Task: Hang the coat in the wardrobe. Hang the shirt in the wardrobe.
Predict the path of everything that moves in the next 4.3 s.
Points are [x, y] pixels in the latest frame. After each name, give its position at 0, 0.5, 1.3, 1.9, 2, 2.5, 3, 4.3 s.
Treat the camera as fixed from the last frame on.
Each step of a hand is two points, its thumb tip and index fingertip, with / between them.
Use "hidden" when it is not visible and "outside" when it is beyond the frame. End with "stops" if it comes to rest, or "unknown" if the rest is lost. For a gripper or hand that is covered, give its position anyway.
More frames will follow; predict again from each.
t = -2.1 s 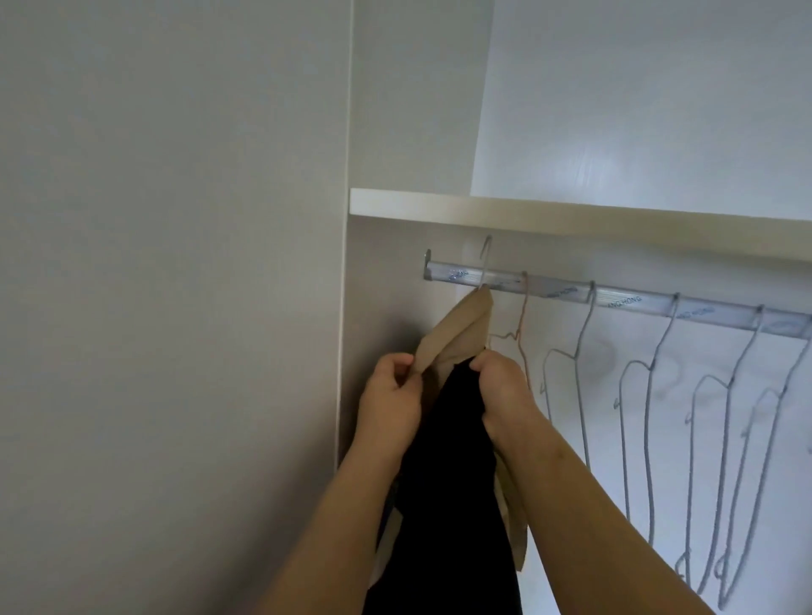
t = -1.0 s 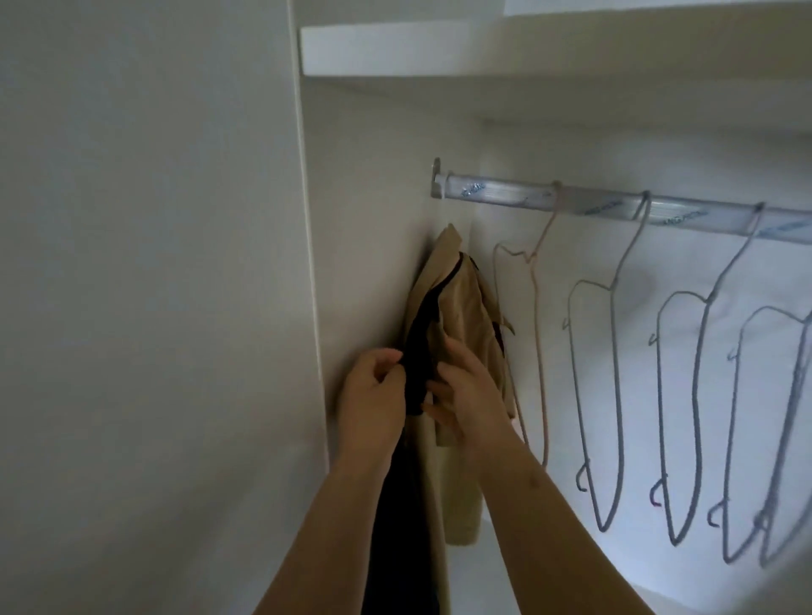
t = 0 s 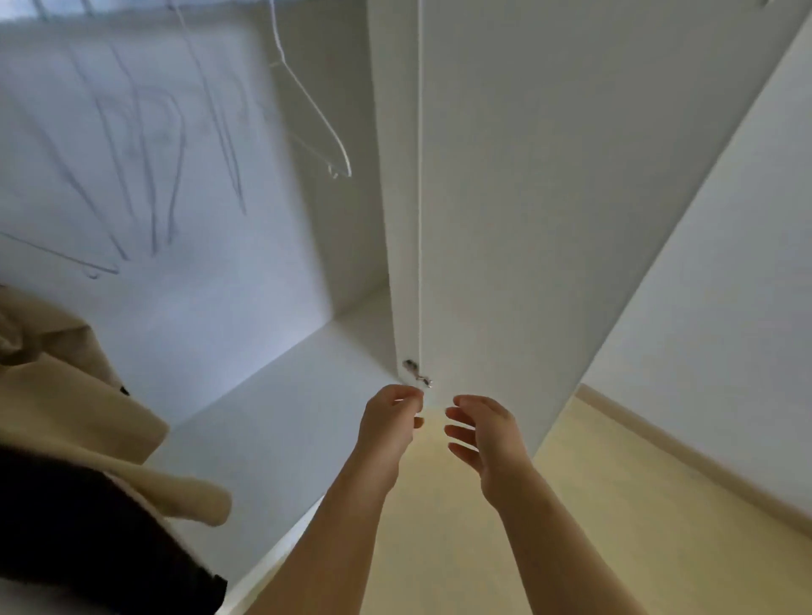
left hand: [414, 394]/[421, 391] outside outside unknown
right hand: [459, 402]/[451, 403] outside outside unknown

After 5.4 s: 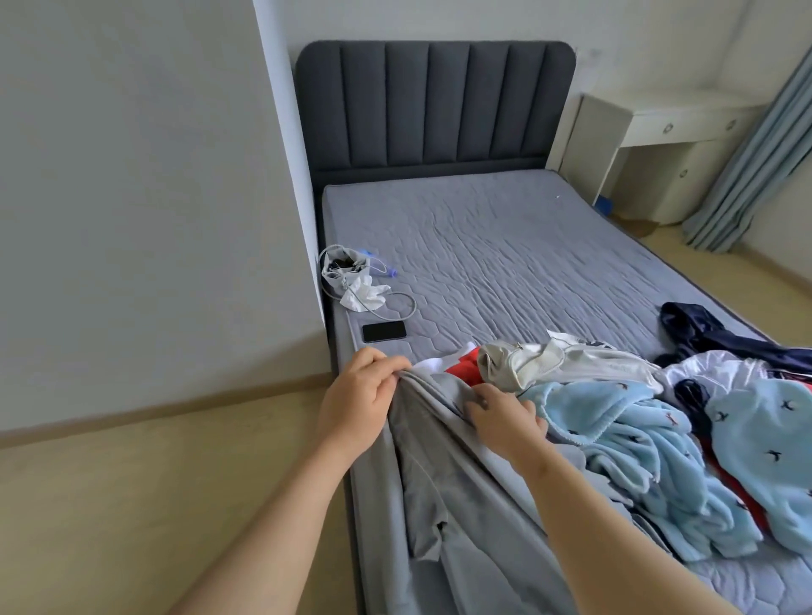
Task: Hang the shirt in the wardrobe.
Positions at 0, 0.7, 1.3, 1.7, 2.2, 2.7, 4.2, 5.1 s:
grey button-up shirt: [469, 495] [526, 472] [539, 257] [524, 325] [497, 410] [417, 409] outside hidden
left hand: [386, 368]/[409, 361] [471, 367]/[482, 359] outside [571, 111]/[579, 105] [435, 347]/[448, 348] [314, 374]/[324, 358] unknown
right hand: [471, 402]/[466, 400] [537, 312]/[531, 328] outside outside [571, 280]/[561, 282] [432, 372]/[455, 340] outside unknown

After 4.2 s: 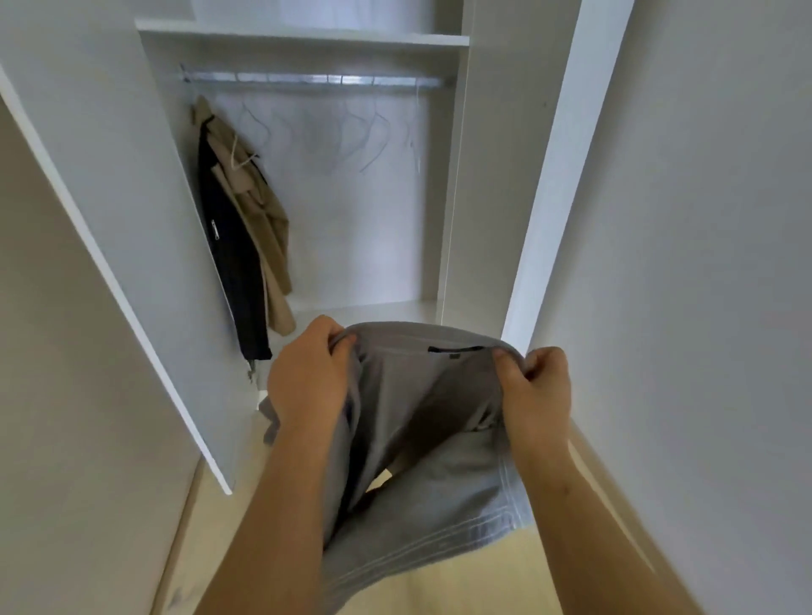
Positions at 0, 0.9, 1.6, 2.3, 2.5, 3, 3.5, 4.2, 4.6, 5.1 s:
grey button-up shirt: [419, 450] [306, 272] [251, 201] [234, 180] [234, 180] [232, 183] [260, 197] [318, 211] [328, 218] [305, 236]
peach hanger: [247, 137] [247, 137] [247, 137] [244, 129] [247, 127] [238, 125] [263, 154] [317, 191] [342, 194] [342, 201]
left hand: [343, 323]/[339, 338] [238, 207]/[240, 214] [200, 148]/[210, 151] [181, 133]/[189, 135] [184, 131]/[192, 133] [189, 131]/[196, 133] [233, 143]/[236, 141] [300, 154]/[305, 149] [317, 167]/[322, 167] [283, 170]/[280, 176]
right hand: [499, 347]/[517, 364] [322, 221]/[323, 221] [265, 186]/[262, 180] [221, 144]/[220, 147] [236, 138]/[235, 136] [234, 132]/[229, 135] [279, 164]/[278, 170] [346, 197]/[347, 197] [343, 170]/[340, 168] [354, 177]/[352, 180]

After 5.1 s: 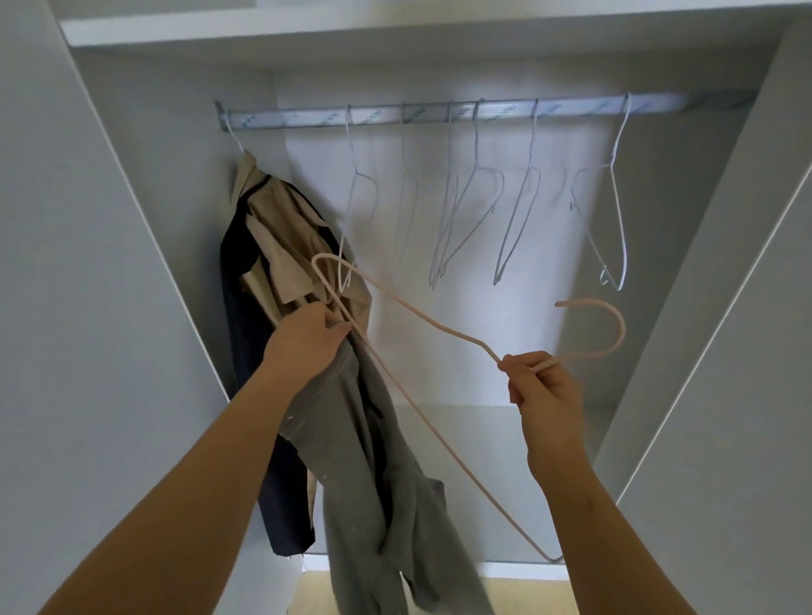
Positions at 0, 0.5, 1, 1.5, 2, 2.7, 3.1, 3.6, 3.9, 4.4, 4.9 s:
grey button-up shirt: [374, 482] [316, 465] [328, 477] [369, 468] [380, 467] [393, 459] [374, 454] [387, 471] [372, 481] [419, 478] [442, 467]
peach hanger: [463, 380] [442, 402] [447, 412] [451, 404] [460, 392] [459, 268] [419, 267] [407, 346] [405, 375] [466, 372] [425, 341]
left hand: [345, 317]/[338, 328] [270, 280]/[273, 280] [316, 302]/[335, 284] [418, 365]/[432, 334] [435, 345]/[434, 333] [398, 268]/[405, 256] [349, 259]/[351, 233] [340, 318]/[341, 309] [352, 338]/[342, 336] [415, 352]/[416, 333] [365, 356]/[369, 340]
right hand: [504, 356]/[499, 370] [492, 375]/[491, 394] [475, 376]/[474, 394] [470, 361]/[465, 380] [477, 339]/[480, 353] [442, 417]/[445, 392] [463, 426]/[455, 438] [505, 419]/[499, 432] [510, 412]/[514, 430] [475, 398]/[475, 403] [499, 361]/[514, 346]

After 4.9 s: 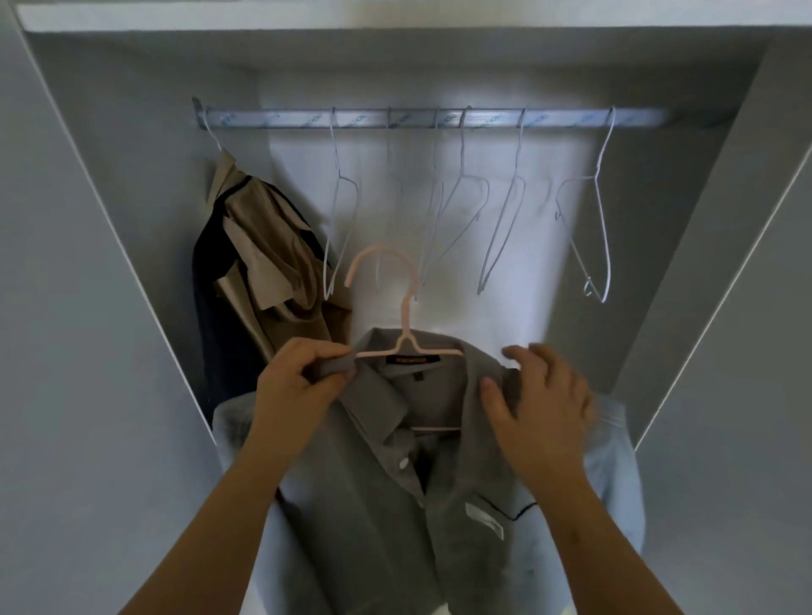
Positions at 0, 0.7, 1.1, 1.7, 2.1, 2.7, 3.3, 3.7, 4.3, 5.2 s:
grey button-up shirt: [425, 488] [411, 491] [410, 508] [356, 481] [273, 395] [236, 268] [261, 262] [251, 260] [256, 283] [288, 359]
peach hanger: [409, 358] [412, 380] [409, 400] [360, 370] [260, 286] [261, 133] [265, 140] [256, 136] [266, 147] hidden
left hand: [346, 369]/[350, 353] [379, 389]/[387, 375] [378, 361]/[380, 371] [294, 376]/[304, 375] [236, 314]/[241, 307] [210, 205]/[218, 198] [219, 237]/[202, 218] [198, 250]/[214, 226] [231, 337]/[211, 312] outside
right hand: [485, 375]/[501, 360] [479, 382]/[473, 397] [452, 402]/[479, 433] [398, 405]/[387, 420] [293, 360]/[280, 351] [269, 184]/[264, 191] [276, 216]/[285, 196] [278, 251]/[270, 240] [252, 319]/[263, 294] outside

